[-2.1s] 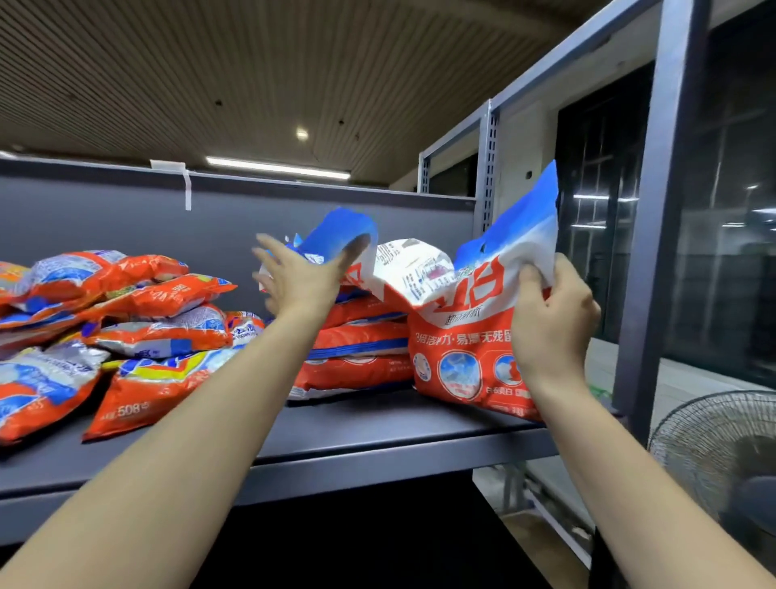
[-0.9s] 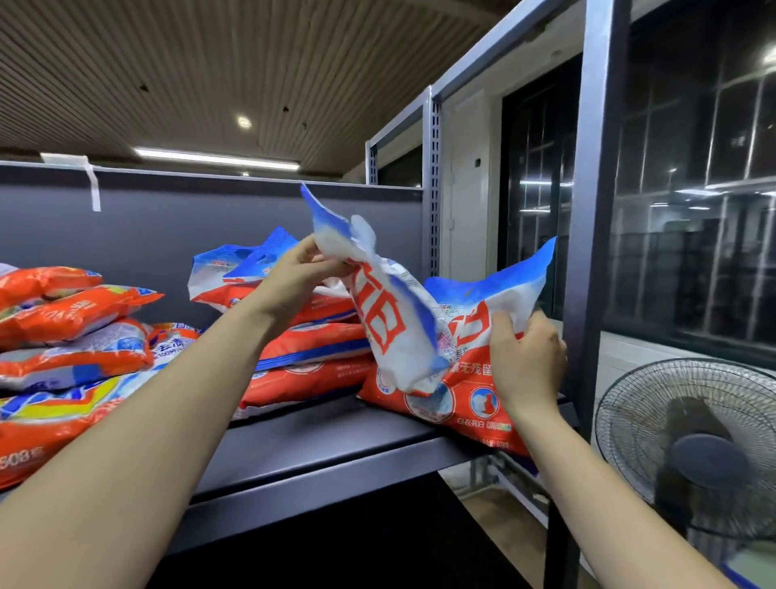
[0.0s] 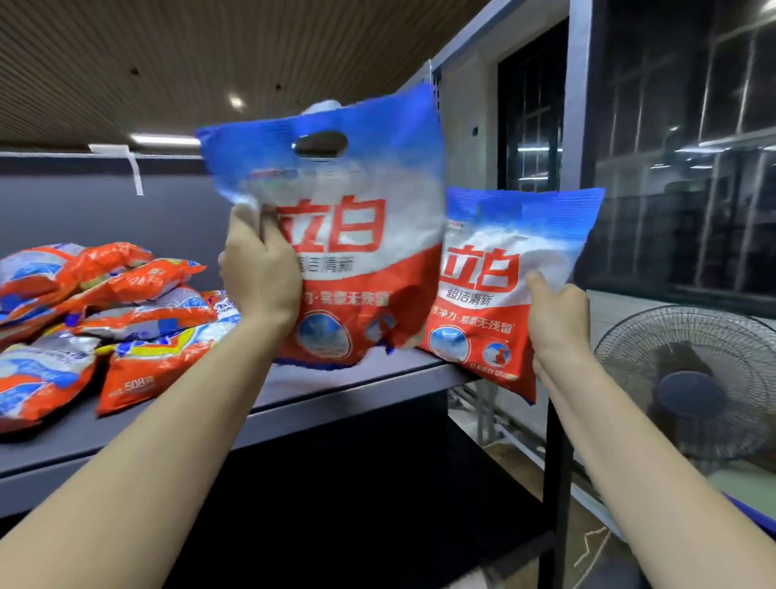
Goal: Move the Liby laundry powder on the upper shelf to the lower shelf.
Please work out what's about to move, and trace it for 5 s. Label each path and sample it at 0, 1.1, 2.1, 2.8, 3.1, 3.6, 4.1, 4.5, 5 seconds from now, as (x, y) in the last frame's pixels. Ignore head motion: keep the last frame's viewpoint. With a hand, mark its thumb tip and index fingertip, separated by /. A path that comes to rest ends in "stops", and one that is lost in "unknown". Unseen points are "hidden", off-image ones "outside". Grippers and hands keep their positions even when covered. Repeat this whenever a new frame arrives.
red, white and blue Liby powder bag: (333, 237) (375, 530) (338, 437) (338, 423) (333, 426) (326, 425) (325, 426) (330, 423) (331, 423)
red, white and blue Liby powder bag: (491, 287) (512, 477) (436, 413) (410, 399) stops
left hand: (262, 202)/(263, 212) (316, 511)/(322, 531) (308, 425)/(316, 427) (345, 444)/(333, 434) (337, 447)/(315, 447) (317, 446)/(313, 443) (311, 447)/(307, 444) (315, 432)/(305, 433) (347, 447)/(287, 445)
right hand: (528, 265)/(521, 282) (530, 440)/(524, 450) (459, 392)/(449, 392) (418, 396)/(432, 395) (418, 413)/(428, 395) (376, 451)/(375, 447) (386, 459)/(382, 451) (414, 427)/(424, 404) (413, 427)/(429, 405)

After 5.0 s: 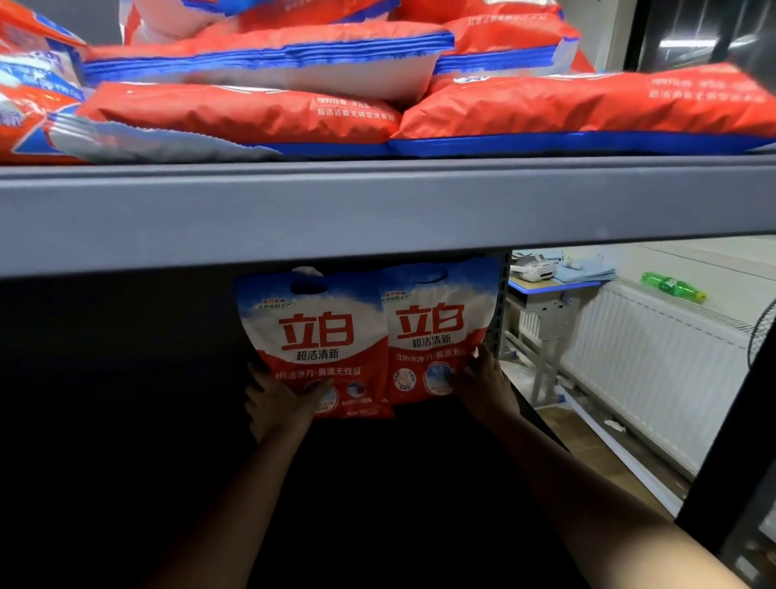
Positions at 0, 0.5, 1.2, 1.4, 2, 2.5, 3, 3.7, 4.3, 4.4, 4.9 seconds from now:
red, white and blue Liby powder bag: (316, 345) (320, 346) (304, 360) stops
red, white and blue Liby powder bag: (436, 333) (441, 336) (475, 332) stops
red, white and blue Liby powder bag: (183, 1) (183, 1) (183, 1) (183, 1) (183, 1) outside outside outside outside outside hidden
left hand: (333, 381)/(251, 364) (349, 388)/(306, 371) (410, 285)/(388, 353) unknown
right hand: (437, 370)/(468, 343) (457, 385)/(468, 353) (588, 302)/(575, 341) outside/(742, 72) outside outside outside outside outside outside outside

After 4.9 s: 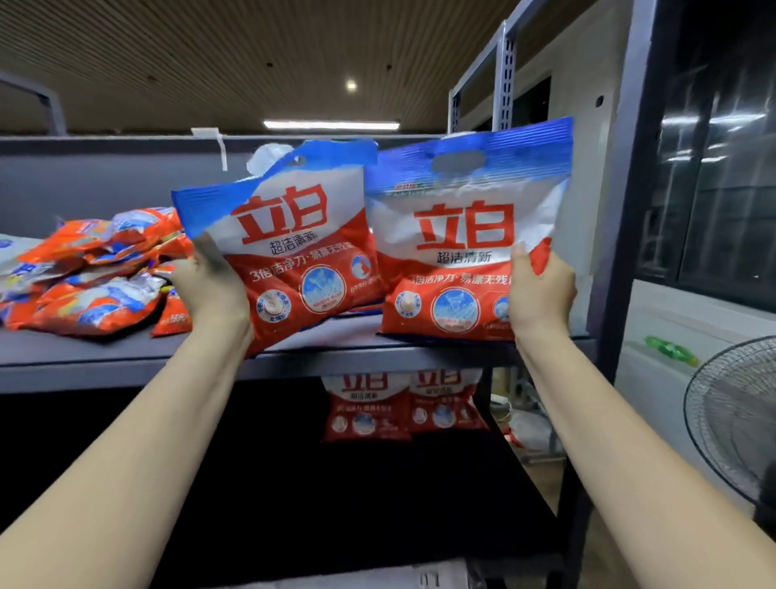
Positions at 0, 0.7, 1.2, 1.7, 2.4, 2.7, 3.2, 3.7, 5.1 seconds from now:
red, white and blue Liby powder bag: (289, 243) (341, 445) (346, 467) (357, 431) (360, 408) (361, 406) (359, 406) (360, 405) (360, 392)
red, white and blue Liby powder bag: (466, 240) (489, 425) (472, 448) (461, 410) (451, 399) (451, 400) (453, 402) (450, 402) (457, 424)
left hand: (197, 223)/(231, 248) (272, 406)/(291, 435) (288, 442)/(302, 453) (318, 405)/(331, 418) (329, 370)/(328, 379) (340, 389)/(309, 384) (399, 454)/(405, 410) (398, 443)/(398, 418) (328, 240)/(323, 242)
right hand: (523, 238)/(511, 266) (560, 407)/(563, 447) (513, 438)/(512, 444) (491, 405)/(484, 409) (471, 395)/(484, 391) (449, 412)/(463, 390) (442, 452)/(447, 416) (437, 452)/(443, 424) (437, 243)/(441, 232)

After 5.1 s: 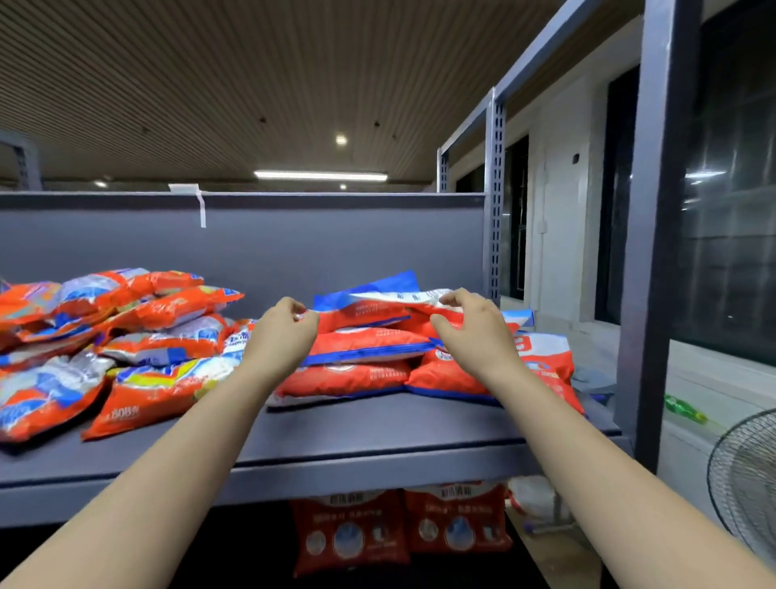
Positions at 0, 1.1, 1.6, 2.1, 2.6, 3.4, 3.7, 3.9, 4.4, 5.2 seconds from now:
red, white and blue Liby powder bag: (361, 315) (340, 304) (329, 260) (287, 292) (303, 523) outside (339, 548) (340, 526) (340, 517) (355, 517)
red, white and blue Liby powder bag: (424, 305) (458, 239) (481, 244) (526, 272) (566, 444) (486, 559) (478, 526) (480, 516) (456, 504) (458, 502)
left hand: (312, 312)/(306, 312) (311, 297)/(314, 307) (300, 262)/(303, 262) (197, 272)/(229, 301) (170, 484)/(207, 492) (246, 576)/outside (285, 525)/(299, 555) (289, 507)/(299, 538) (303, 498)/(277, 519) (391, 575)/(350, 518)
right hand: (436, 315)/(440, 301) (510, 242)/(494, 271) (542, 257)/(520, 279) (617, 300)/(583, 330) (706, 468)/(670, 512) (563, 569)/outside (545, 524)/(523, 559) (545, 514)/(524, 546) (496, 496)/(510, 510) (469, 563)/(478, 515)

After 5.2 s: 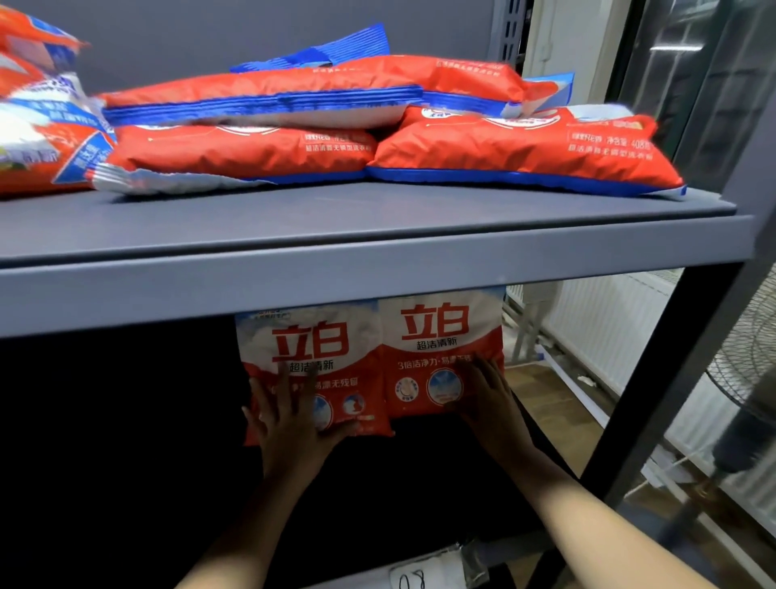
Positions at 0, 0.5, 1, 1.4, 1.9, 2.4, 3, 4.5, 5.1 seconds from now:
red, white and blue Liby powder bag: (313, 364) (314, 364) (312, 382) (312, 382) (312, 382) (312, 382) (312, 382) hidden hidden
red, white and blue Liby powder bag: (439, 344) (446, 343) (471, 352) stops
red, white and blue Liby powder bag: (261, 98) (261, 98) (261, 98) (261, 98) (261, 98) (283, 113) outside (178, 470) (280, 441)
red, white and blue Liby powder bag: (473, 85) (473, 85) (473, 85) (473, 85) (473, 85) (446, 58) outside (642, 389) (483, 402)
left hand: (360, 419)/(310, 366) (371, 407)/(326, 374) (425, 440)/(392, 434) (470, 156)/(400, 270) (161, 19)/(160, 63) (197, 77)/(190, 110) outside outside (162, 446)/(198, 455)
right hand: (448, 402)/(460, 356) (453, 405)/(454, 366) (516, 428)/(512, 379) (648, 234)/(624, 301) (525, 19)/(531, 77) (472, 71)/(478, 75) outside outside (566, 398)/(543, 391)

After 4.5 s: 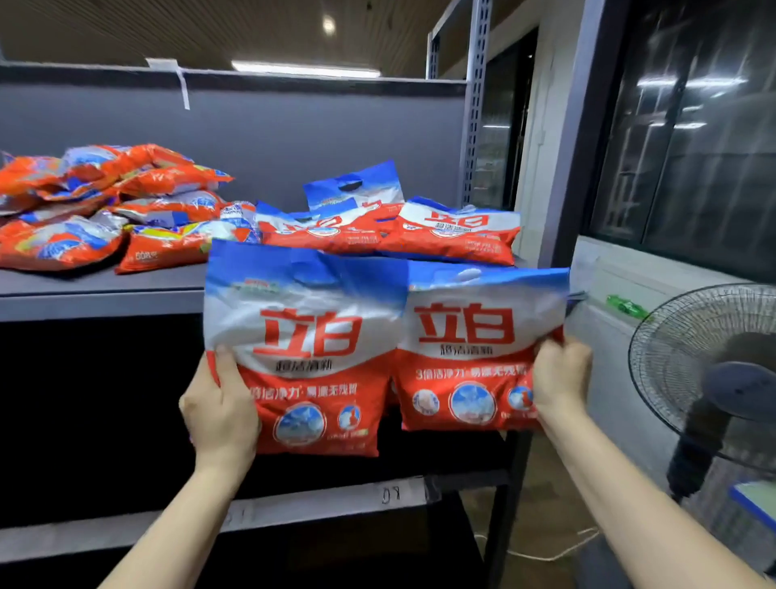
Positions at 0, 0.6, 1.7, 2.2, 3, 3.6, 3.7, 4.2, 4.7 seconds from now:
red, white and blue Liby powder bag: (306, 352) (322, 388) (332, 372) (334, 371) (335, 358) stops
red, white and blue Liby powder bag: (473, 344) (440, 383) (425, 373) (425, 369) stops
red, white and blue Liby powder bag: (321, 231) (321, 231) (321, 231) (321, 231) (321, 231) (321, 231) (320, 224) (319, 225) (304, 173)
red, white and blue Liby powder bag: (451, 233) (451, 233) (451, 233) (451, 233) (451, 233) (451, 233) (447, 231) (451, 228) (469, 153)
left hand: (217, 345)/(237, 351) (269, 379)/(280, 392) (375, 429)/(362, 391) (374, 429)/(370, 387) (367, 348)/(363, 356) (292, 225)/(270, 231) (287, 217)/(278, 223) (290, 212)/(296, 219) (242, 165)/(251, 180)
right hand: (540, 334)/(525, 331) (488, 382)/(475, 377) (404, 409)/(426, 377) (412, 405)/(426, 372) (426, 355)/(423, 352) (471, 225)/(505, 221) (470, 225)/(492, 230) (488, 209)/(489, 209) (540, 139)/(530, 159)

